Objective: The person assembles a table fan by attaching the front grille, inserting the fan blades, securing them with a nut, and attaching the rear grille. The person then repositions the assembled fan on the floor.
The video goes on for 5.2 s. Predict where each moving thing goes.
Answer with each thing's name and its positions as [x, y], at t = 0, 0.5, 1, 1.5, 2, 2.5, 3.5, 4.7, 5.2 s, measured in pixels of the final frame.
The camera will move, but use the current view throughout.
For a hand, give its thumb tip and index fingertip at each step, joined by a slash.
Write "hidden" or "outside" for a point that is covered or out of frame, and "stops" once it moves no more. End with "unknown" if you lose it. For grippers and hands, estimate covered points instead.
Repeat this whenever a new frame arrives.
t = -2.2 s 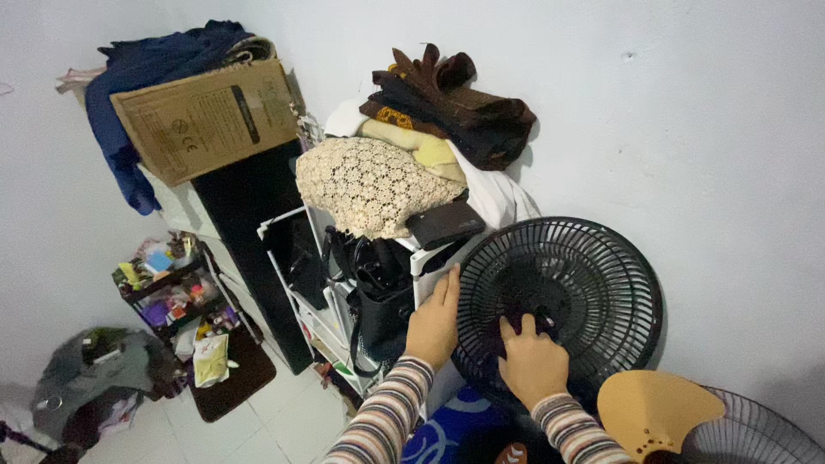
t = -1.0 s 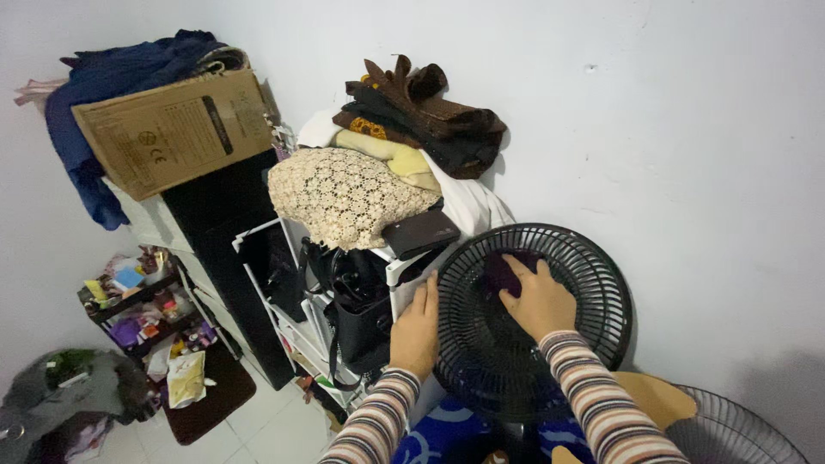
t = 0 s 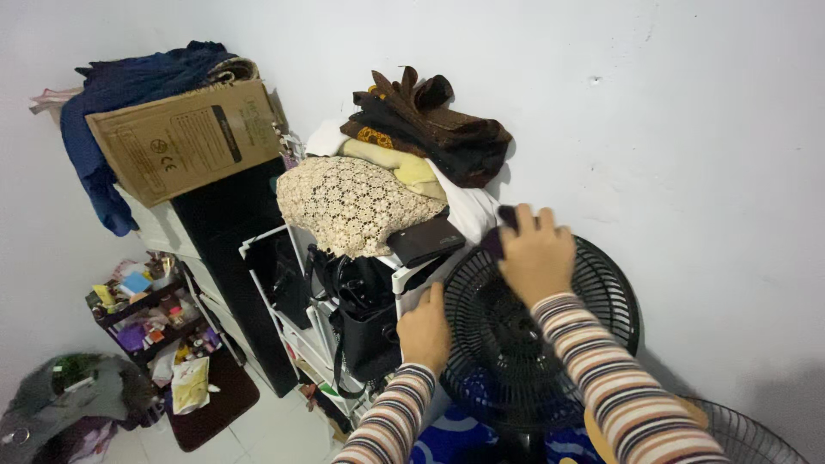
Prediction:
dark purple cloth: [500, 232] [516, 226] [544, 222] [612, 252] [581, 231] [564, 230] [642, 302] [569, 230] [492, 271]
left hand: [433, 312]/[437, 284] [434, 308]/[436, 280] [432, 307]/[435, 281] [432, 307]/[435, 281] [433, 308]/[436, 280] [432, 306]/[435, 280] [430, 307]/[432, 285] [441, 302]/[437, 281] [421, 280]/[439, 285]
right hand: [502, 261]/[508, 234] [514, 255]/[522, 229] [539, 251]/[550, 225] [595, 266]/[618, 253] [571, 252]/[586, 241] [555, 250]/[569, 229] [621, 312]/[648, 316] [568, 252]/[578, 238] [488, 259]/[513, 251]

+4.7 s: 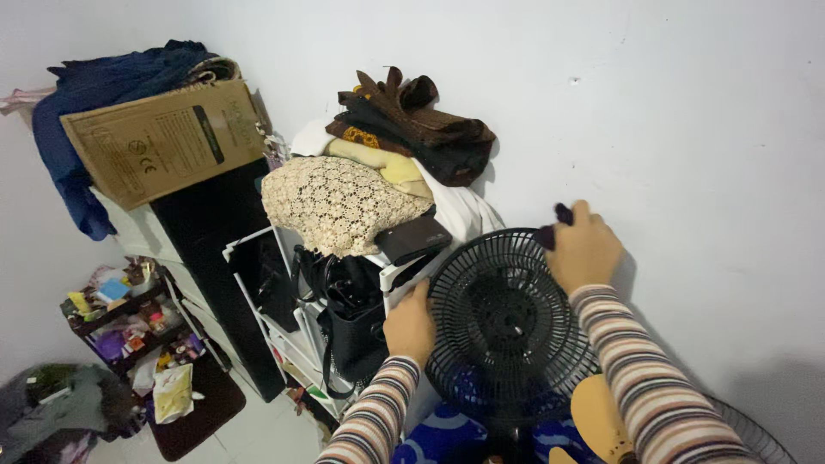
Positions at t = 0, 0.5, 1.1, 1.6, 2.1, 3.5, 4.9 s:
dark purple cloth: [552, 228] [478, 268] [457, 276] [447, 292] [443, 317] [455, 395] [487, 398]
left hand: [429, 300]/[425, 280] [410, 278]/[427, 284] [406, 272]/[429, 274] [397, 268]/[433, 273] [395, 269]/[434, 280] [432, 294]/[433, 274] [430, 291]/[430, 275]
right hand: [551, 249]/[560, 235] [475, 256]/[499, 249] [451, 267]/[462, 258] [438, 309]/[436, 291] [441, 300]/[444, 292] [440, 383]/[438, 368] [487, 417]/[483, 404]

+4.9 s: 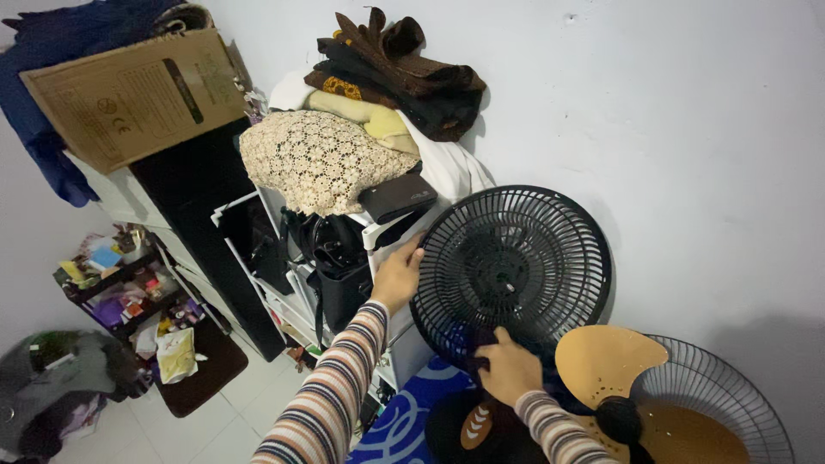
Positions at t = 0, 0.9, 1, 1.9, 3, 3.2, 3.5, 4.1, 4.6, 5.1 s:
dark purple cloth: [482, 354] [491, 372] [489, 379] [497, 382] outside outside outside outside outside outside
orange three-blade fan propeller: [619, 419] [619, 419] [619, 419] [619, 419] [633, 415] [645, 418] [734, 443] outside outside outside
left hand: [421, 250]/[421, 233] [431, 336]/[409, 326] [440, 343]/[433, 343] [433, 342]/[432, 351] [531, 409]/[528, 406] [542, 408]/[535, 400] [594, 422]/[591, 410] outside outside outside
right hand: [481, 372]/[477, 360] [493, 384]/[484, 365] [488, 382]/[477, 363] [503, 389]/[491, 368] [724, 458]/[730, 461] [735, 456]/[738, 456] outside outside outside outside

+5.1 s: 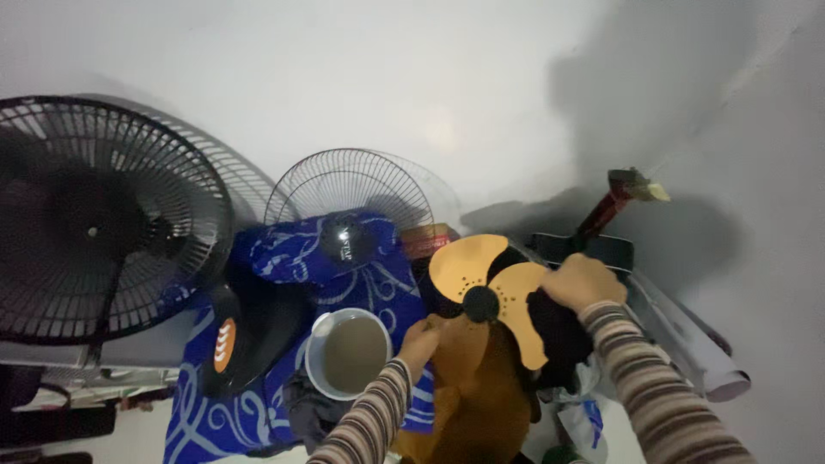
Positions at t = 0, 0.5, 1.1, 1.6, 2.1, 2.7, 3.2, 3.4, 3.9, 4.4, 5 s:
dark purple cloth: [557, 333] [522, 315] [506, 342] [503, 351] [491, 319] [280, 280] [175, 327] [178, 328] [221, 289] [212, 326] [240, 235]
orange three-blade fan propeller: [481, 304] [481, 295] [467, 319] [470, 319] [471, 322] [396, 334] stops
left hand: [443, 329]/[446, 322] [467, 326]/[453, 316] [453, 342]/[444, 327] [443, 341]/[435, 328] [423, 318]/[421, 303] [206, 337]/[199, 332] [178, 318]/[195, 323] [176, 319]/[194, 326] [179, 321]/[192, 324] [175, 322]/[187, 327] [189, 315]/[199, 315]
right hand: [548, 276]/[567, 278] [520, 269]/[531, 270] [489, 295]/[506, 298] [490, 312]/[525, 279] [471, 286]/[491, 282] [266, 258]/[272, 247] [181, 335]/[173, 308] [190, 335]/[172, 310] [230, 291]/[210, 266] [208, 322]/[195, 300] [224, 212]/[212, 203]

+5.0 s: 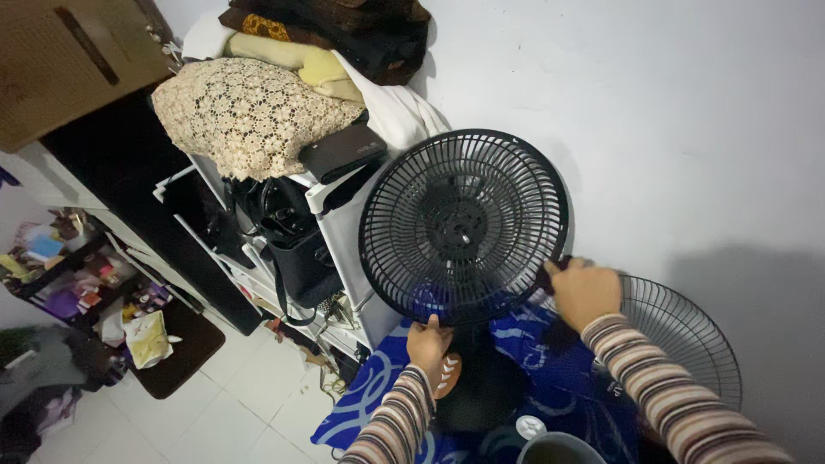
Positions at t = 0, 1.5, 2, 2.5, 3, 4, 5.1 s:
dark purple cloth: [554, 303] [500, 228] [439, 278] [477, 320] [550, 360] [507, 370] [507, 370]
left hand: [433, 316]/[437, 321] [414, 309]/[404, 297] [413, 309]/[403, 293] [410, 310]/[405, 306] [495, 434]/[465, 401] outside outside
right hand: [560, 278]/[548, 262] [475, 253]/[505, 202] [432, 290]/[436, 261] [496, 321]/[491, 307] [559, 395]/[580, 352] outside outside

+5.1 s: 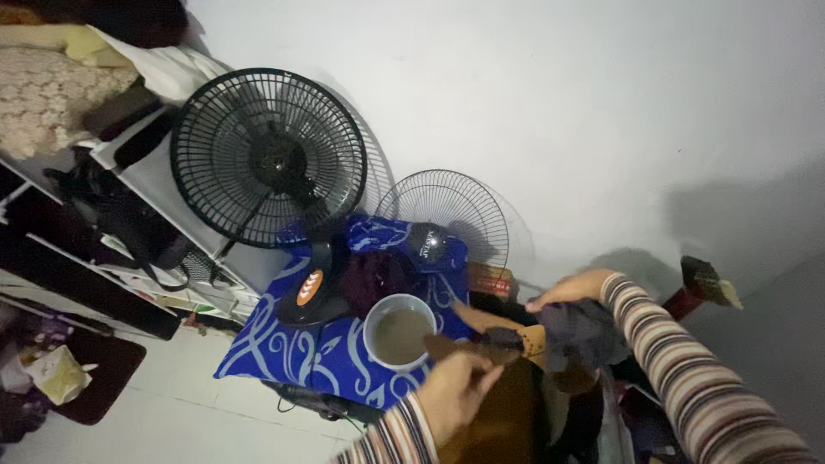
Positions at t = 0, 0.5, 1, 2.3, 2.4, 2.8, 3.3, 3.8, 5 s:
orange three-blade fan propeller: [503, 344] [497, 288] [379, 268] [298, 251] [297, 248] [305, 264] [317, 279] [318, 301] [296, 275]
gray cloth: [580, 335] [569, 317] [459, 302] [379, 241] [374, 238] [361, 182] [339, 189] [325, 159] [345, 186]
left hand: [492, 376]/[481, 375] [423, 329]/[436, 321] [362, 304]/[386, 291] [301, 254]/[329, 243] [302, 252]/[329, 239] [305, 270]/[295, 249] [315, 290]/[309, 258] [319, 312]/[314, 274] [279, 318]/[273, 243]
right hand: [535, 311]/[549, 304] [520, 279]/[534, 259] [428, 259]/[441, 251] [322, 280]/[325, 252] [327, 261]/[334, 235] [349, 182]/[362, 165] [324, 195]/[333, 172] [300, 182]/[302, 144] [320, 130]/[360, 142]

